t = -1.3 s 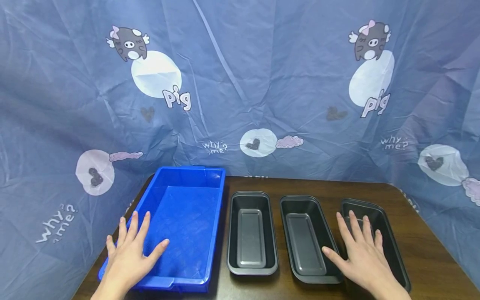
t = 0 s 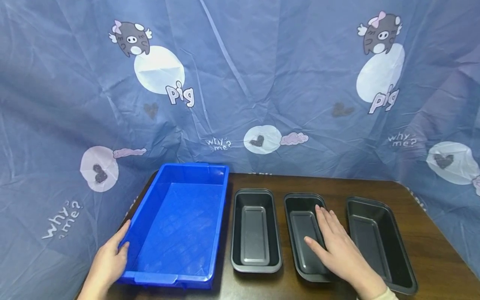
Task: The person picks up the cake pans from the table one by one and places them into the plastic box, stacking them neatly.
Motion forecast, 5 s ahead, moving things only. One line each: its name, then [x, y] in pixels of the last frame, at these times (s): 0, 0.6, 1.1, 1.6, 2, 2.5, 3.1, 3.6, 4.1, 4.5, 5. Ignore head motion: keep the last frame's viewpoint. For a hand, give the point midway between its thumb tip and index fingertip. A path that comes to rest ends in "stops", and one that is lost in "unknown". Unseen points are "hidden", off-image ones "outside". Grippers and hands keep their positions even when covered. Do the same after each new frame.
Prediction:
dark metal loaf pan: [256, 230] [256, 230] [256, 230] [256, 230] [256, 230] [256, 230] [256, 230] [257, 227] [257, 217] [256, 212] [247, 209]
right hand: [305, 218] [294, 214] [283, 219] [274, 226] [273, 232] [273, 234] [273, 227] [274, 224] [275, 217] [275, 212] [266, 208]

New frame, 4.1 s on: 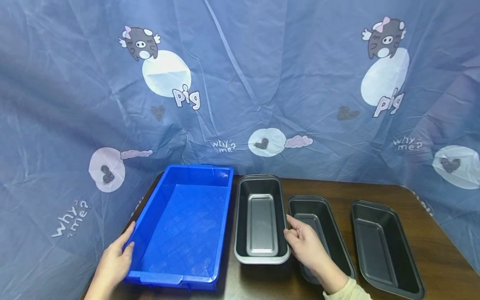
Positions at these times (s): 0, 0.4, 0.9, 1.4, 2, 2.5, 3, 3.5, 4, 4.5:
dark metal loaf pan: [261, 219] [260, 214] [251, 210] [235, 207] [218, 208] [204, 212] [195, 216] [190, 219] [190, 222] [189, 223]
right hand: [279, 219] [279, 214] [270, 210] [255, 207] [237, 208] [226, 211] [217, 213] [210, 215] [206, 217] [205, 222]

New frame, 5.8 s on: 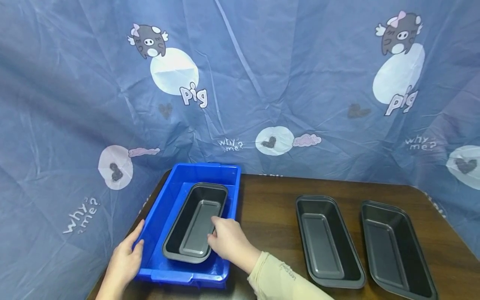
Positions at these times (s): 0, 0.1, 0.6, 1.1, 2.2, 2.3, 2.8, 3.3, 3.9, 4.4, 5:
right hand: [211, 224] [212, 221] [234, 223] [263, 223] [326, 232] [332, 234] [347, 242] [346, 249] [346, 251] [345, 252] [341, 239]

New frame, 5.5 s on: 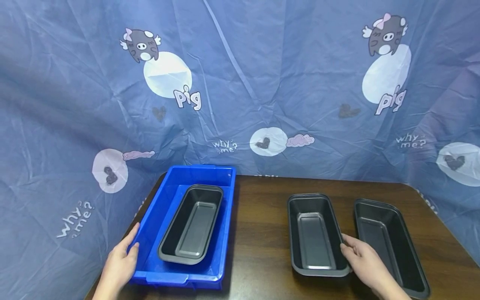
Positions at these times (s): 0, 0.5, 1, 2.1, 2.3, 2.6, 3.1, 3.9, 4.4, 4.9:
dark metal loaf pan: [317, 234] [309, 229] [297, 224] [264, 215] [257, 214] [248, 209] [236, 208] [217, 210] [207, 214] [201, 215]
right hand: [334, 236] [325, 230] [313, 225] [280, 214] [274, 214] [265, 210] [253, 208] [235, 210] [226, 213] [222, 214]

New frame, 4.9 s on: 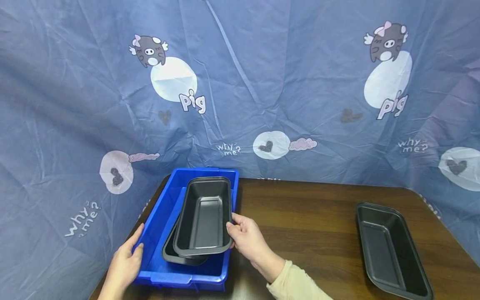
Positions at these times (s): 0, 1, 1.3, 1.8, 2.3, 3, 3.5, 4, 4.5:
dark metal loaf pan: [205, 216] [198, 217] [198, 217] [197, 219] [197, 219] [198, 221] stops
right hand: [225, 215] [214, 217] [213, 217] [211, 221] [209, 227] [214, 233] [219, 222] [233, 218] [257, 219]

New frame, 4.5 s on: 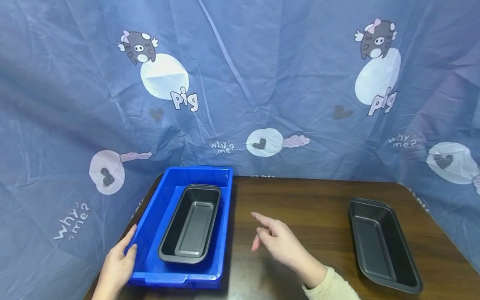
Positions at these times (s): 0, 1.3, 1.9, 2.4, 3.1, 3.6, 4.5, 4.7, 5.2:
dark metal loaf pan: [384, 244] [384, 244] [384, 244] [384, 244] [383, 244] [381, 243] [368, 233] [360, 231] [341, 226]
right hand: [251, 217] [346, 222] [391, 236] [404, 253] [395, 254] [397, 251] [384, 241] [377, 239] [358, 229]

